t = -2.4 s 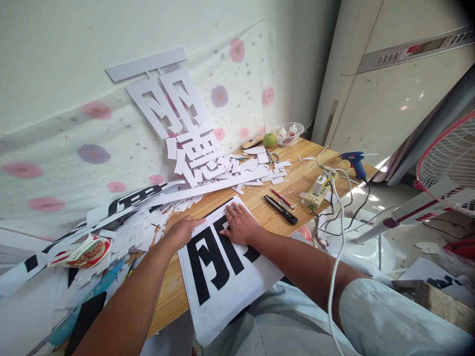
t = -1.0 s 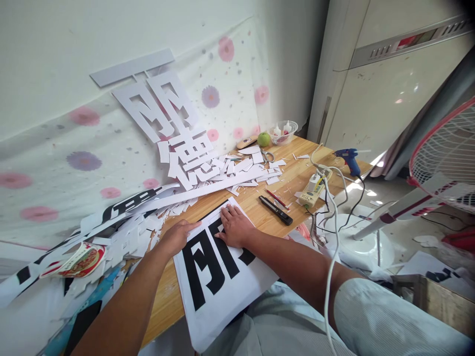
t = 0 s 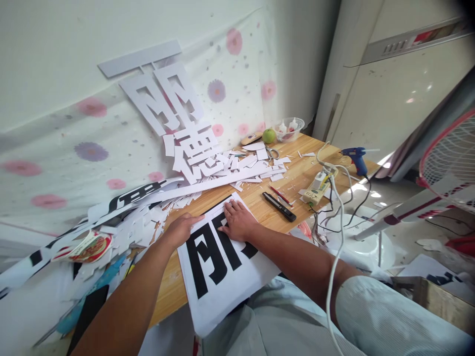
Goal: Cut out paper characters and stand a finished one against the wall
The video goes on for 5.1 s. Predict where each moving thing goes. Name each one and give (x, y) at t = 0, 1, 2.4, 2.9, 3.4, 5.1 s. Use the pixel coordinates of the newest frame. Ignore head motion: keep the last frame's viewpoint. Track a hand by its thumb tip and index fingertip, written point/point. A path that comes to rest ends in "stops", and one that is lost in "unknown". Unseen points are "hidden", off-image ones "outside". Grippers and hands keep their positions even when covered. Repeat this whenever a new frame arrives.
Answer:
narrow white foam board strip: (212, 215) (209, 219) (208, 219) (208, 220) (209, 219) (220, 208)
left hand: (195, 224)/(203, 218) (190, 228)/(194, 229) (191, 232)/(194, 230) unknown
right hand: (218, 228)/(224, 207) (221, 229)/(226, 209) (221, 229)/(226, 209) (221, 229)/(226, 209) (222, 229)/(226, 209) (236, 219)/(235, 208)

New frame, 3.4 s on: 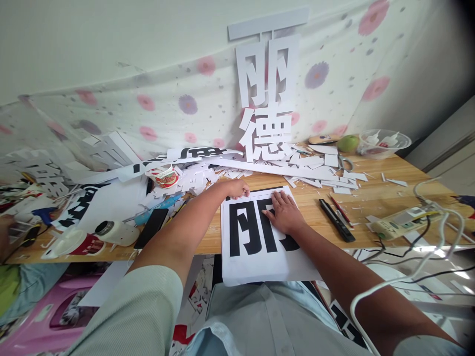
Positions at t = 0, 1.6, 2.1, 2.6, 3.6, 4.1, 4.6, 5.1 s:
narrow white foam board strip: (254, 196) (264, 191) (263, 192) (261, 193) (260, 192) (264, 192) (272, 190) (270, 192)
red pencil: (341, 210) (341, 210) (336, 201) (333, 189) (280, 187) (280, 187) (297, 184) (295, 191)
left hand: (242, 197)/(247, 198) (266, 190)/(250, 191) unknown
right hand: (264, 210)/(271, 195) (285, 207)/(286, 197) (342, 206)/(336, 202) (336, 194)/(326, 185) (276, 199)/(274, 198) (277, 199)/(272, 195) (297, 183)/(291, 186) (291, 187)/(286, 188)

